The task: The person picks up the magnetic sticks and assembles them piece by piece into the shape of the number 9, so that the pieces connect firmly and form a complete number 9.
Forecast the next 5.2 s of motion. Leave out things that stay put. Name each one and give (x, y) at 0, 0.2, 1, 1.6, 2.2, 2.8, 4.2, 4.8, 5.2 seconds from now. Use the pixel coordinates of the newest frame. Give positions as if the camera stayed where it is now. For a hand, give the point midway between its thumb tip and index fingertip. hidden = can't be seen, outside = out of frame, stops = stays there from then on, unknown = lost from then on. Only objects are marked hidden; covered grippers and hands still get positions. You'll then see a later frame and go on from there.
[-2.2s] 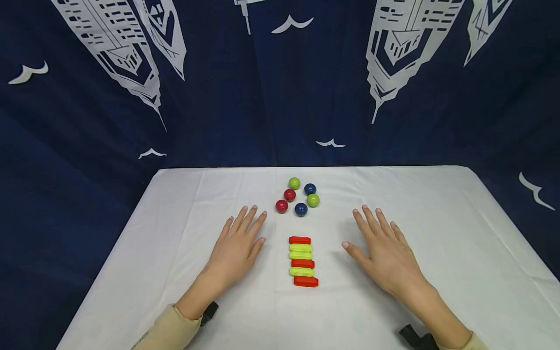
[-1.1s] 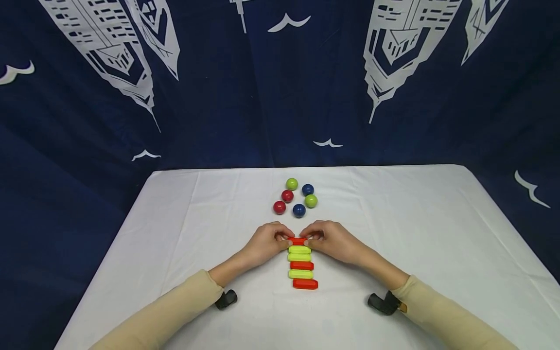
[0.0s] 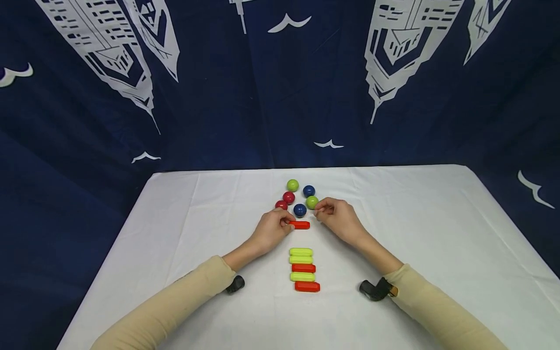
green magnetic ball: (312, 202) (312, 202) (317, 214) (316, 219) (316, 218) stops
red magnetic ball: (281, 205) (281, 205) (281, 205) (281, 207) (283, 214) stops
yellow-green magnetic stick: (301, 252) (301, 252) (301, 252) (301, 252) (301, 252) (301, 252) (283, 235) stops
left hand: (300, 224) (300, 224) (299, 224) (292, 210) (291, 215) (294, 221) (288, 232) (286, 228) (284, 210)
right hand: (319, 213) (323, 202) (323, 214) (321, 219) (320, 219) (320, 217) stops

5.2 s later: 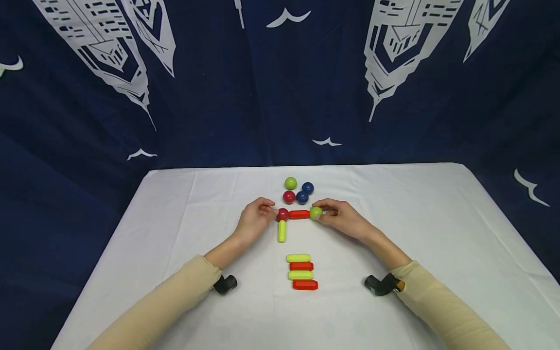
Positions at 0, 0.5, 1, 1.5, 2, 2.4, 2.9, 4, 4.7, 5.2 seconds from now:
red magnetic ball: (289, 196) (289, 196) (279, 196) (270, 220) (278, 246) (280, 245) stops
yellow-green magnetic stick: (298, 258) (298, 258) (298, 258) (298, 258) (298, 258) (298, 258) (298, 258) (298, 258) (300, 244) (301, 244)
left hand: (282, 209) (294, 194) (287, 195) (280, 220) (285, 244) (287, 246) (288, 244) stops
right hand: (320, 212) (320, 212) (320, 212) (320, 211) (321, 211) (320, 214) (288, 231) (305, 257) (306, 244) (311, 261)

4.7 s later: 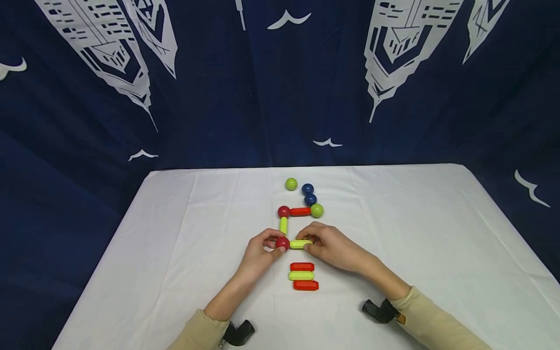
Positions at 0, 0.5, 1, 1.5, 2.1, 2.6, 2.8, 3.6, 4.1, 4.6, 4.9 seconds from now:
red magnetic stick: (302, 266) (302, 266) (308, 258) (321, 227) stops
blue magnetic ball: (311, 199) (311, 199) (311, 199) (311, 199) (311, 199) (311, 199) (311, 199) (312, 197) (327, 201) (326, 232) (321, 242)
right hand: (307, 245) (311, 262) (314, 258) (329, 227) (330, 224) (334, 209) (329, 199) (318, 196) (334, 200) (331, 233) (325, 243)

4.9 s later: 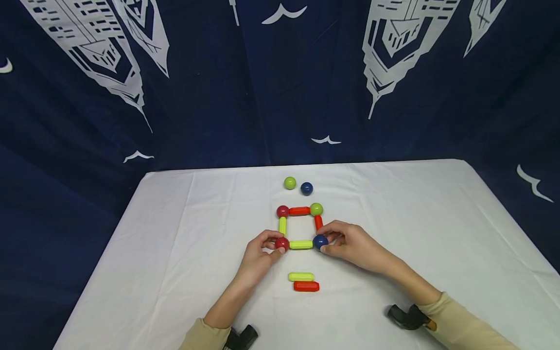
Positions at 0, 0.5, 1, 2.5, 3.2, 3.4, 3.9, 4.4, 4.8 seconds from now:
yellow-green magnetic stick: (301, 277) (301, 277) (301, 277) (301, 277) (307, 266) (317, 263) (323, 258) stops
right hand: (324, 243) (329, 227) (326, 223) (317, 263) (309, 266) (320, 261) (329, 255) (336, 251) (336, 220)

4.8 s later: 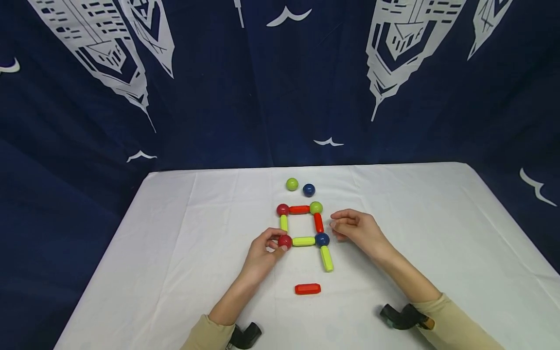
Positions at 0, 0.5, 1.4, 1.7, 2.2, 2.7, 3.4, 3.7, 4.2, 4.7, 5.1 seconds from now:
blue magnetic ball: (309, 190) (309, 190) (313, 187) (322, 192) (334, 221) (340, 269) (330, 281) stops
left hand: (293, 241) (292, 241) (292, 241) (293, 242) (292, 242) (292, 242) (292, 241) (292, 249) (309, 290) (309, 282) (288, 241)
right hand: (338, 222) (325, 193) (319, 188) (329, 192) (339, 223) (346, 271) (334, 282) stops

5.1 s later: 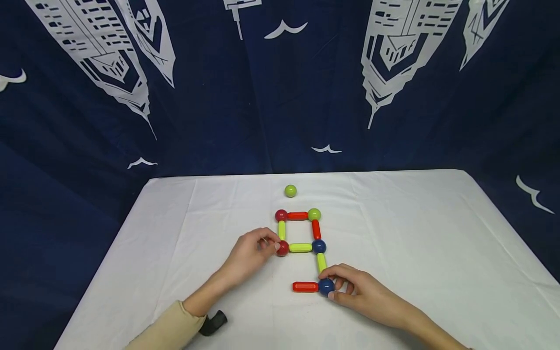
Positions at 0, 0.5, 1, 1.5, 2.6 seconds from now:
green magnetic ball: (291, 192) (291, 192) (290, 191) (284, 189) (282, 279)
left hand: (285, 246) (282, 208) (296, 189) (291, 189) (289, 282)

